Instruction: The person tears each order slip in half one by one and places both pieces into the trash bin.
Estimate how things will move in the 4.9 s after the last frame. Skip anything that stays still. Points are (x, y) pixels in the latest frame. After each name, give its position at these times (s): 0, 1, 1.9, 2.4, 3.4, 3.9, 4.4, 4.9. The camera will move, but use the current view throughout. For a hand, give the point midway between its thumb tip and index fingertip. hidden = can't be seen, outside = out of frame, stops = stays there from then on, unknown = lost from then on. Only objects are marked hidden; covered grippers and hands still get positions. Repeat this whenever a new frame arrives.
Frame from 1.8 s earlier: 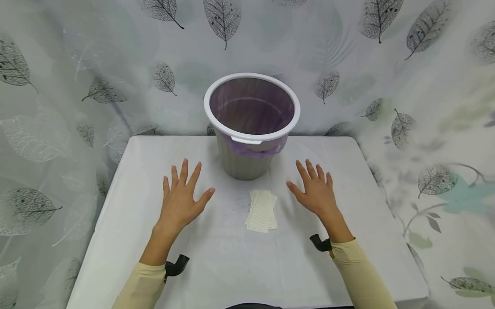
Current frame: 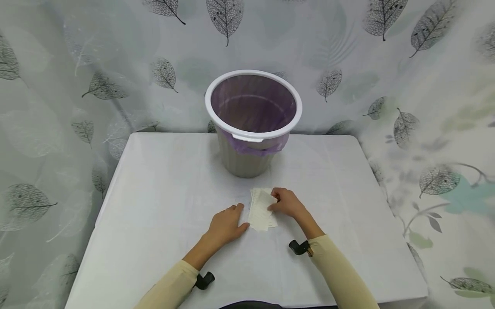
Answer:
cream lined order slip: (262, 208) (245, 206) (251, 197) (252, 193) (274, 163) (275, 120) (271, 111) hidden
left hand: (247, 218) (241, 201) (244, 191) (240, 189) (223, 162) (230, 109) (242, 98) (244, 104)
right hand: (273, 205) (246, 196) (253, 187) (258, 184) (286, 151) (289, 110) (281, 102) (281, 104)

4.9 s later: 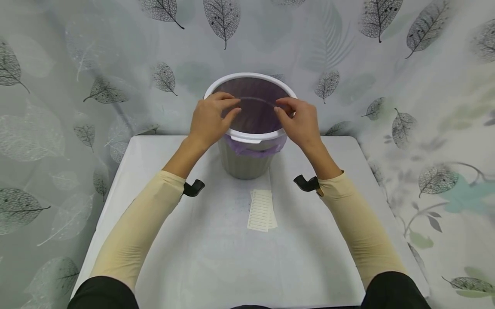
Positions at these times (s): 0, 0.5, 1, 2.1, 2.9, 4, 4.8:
cream lined order slip: (261, 210) (261, 210) (261, 210) (258, 210) (259, 202) (247, 197) (242, 195)
left hand: (242, 105) (237, 126) (239, 176) (247, 204) (245, 201) (243, 191) (241, 188)
right hand: (278, 105) (291, 131) (280, 172) (265, 200) (270, 195) (258, 184) (246, 186)

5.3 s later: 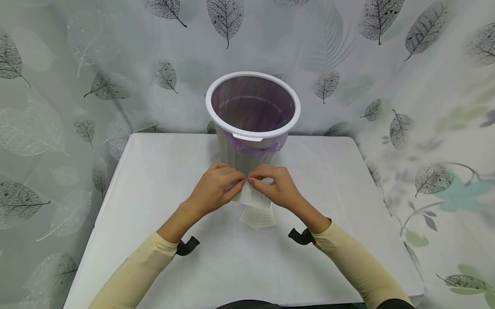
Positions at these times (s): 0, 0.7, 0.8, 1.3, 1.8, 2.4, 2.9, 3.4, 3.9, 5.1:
cream lined order slip: (251, 193) (249, 185) (249, 184) (251, 184) (251, 183) (250, 182) (250, 182) (250, 182) (258, 176) (283, 123)
left hand: (247, 182) (243, 177) (242, 176) (240, 176) (241, 175) (240, 174) (239, 174) (239, 174) (233, 170) (230, 119)
right hand: (250, 180) (257, 176) (259, 175) (262, 174) (262, 173) (261, 172) (260, 171) (260, 172) (266, 167) (294, 116)

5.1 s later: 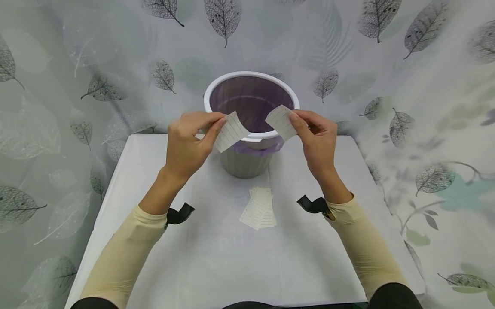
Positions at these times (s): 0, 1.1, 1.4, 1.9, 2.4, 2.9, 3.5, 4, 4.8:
cream lined order slip: (256, 209) (256, 209) (256, 209) (256, 209) (256, 209) (252, 210) (250, 204) (242, 197) (236, 195)
left hand: (227, 119) (236, 102) (231, 110) (233, 154) (237, 192) (239, 209) (242, 205) (239, 194) (236, 191)
right hand: (293, 116) (284, 105) (291, 123) (284, 168) (266, 190) (265, 200) (257, 200) (255, 192) (246, 187)

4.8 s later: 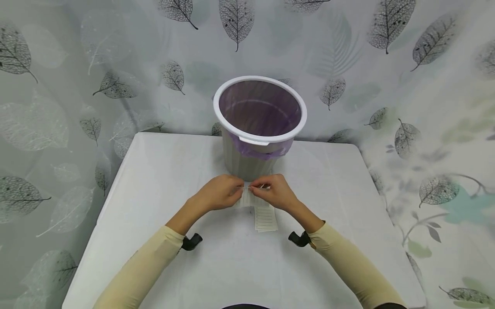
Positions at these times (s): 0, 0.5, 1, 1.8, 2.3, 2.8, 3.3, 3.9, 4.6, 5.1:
cream lined order slip: (247, 197) (252, 196) (255, 199) (254, 188) (261, 177) (270, 176) (282, 166) (293, 116) (282, 106) hidden
left hand: (242, 193) (251, 190) (252, 188) (240, 184) (238, 180) (232, 176) (224, 157) (231, 110) (248, 98) (248, 106)
right hand: (252, 189) (253, 187) (254, 185) (265, 180) (271, 173) (280, 170) (296, 158) (309, 116) (293, 103) (286, 111)

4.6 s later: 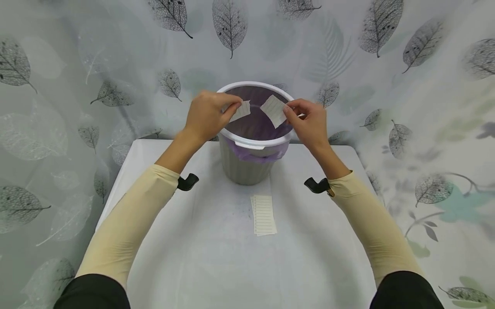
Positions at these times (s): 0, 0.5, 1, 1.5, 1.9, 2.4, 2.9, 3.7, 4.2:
cream lined order slip: (265, 215) (265, 215) (265, 215) (265, 215) (265, 215) (265, 215) (265, 215) (259, 212) (258, 203)
left hand: (242, 103) (243, 111) (238, 121) (224, 146) (228, 175) (248, 203) (254, 202) (256, 200) (251, 197)
right hand: (287, 107) (280, 115) (285, 136) (284, 162) (271, 187) (266, 200) (269, 209) (269, 213) (267, 201)

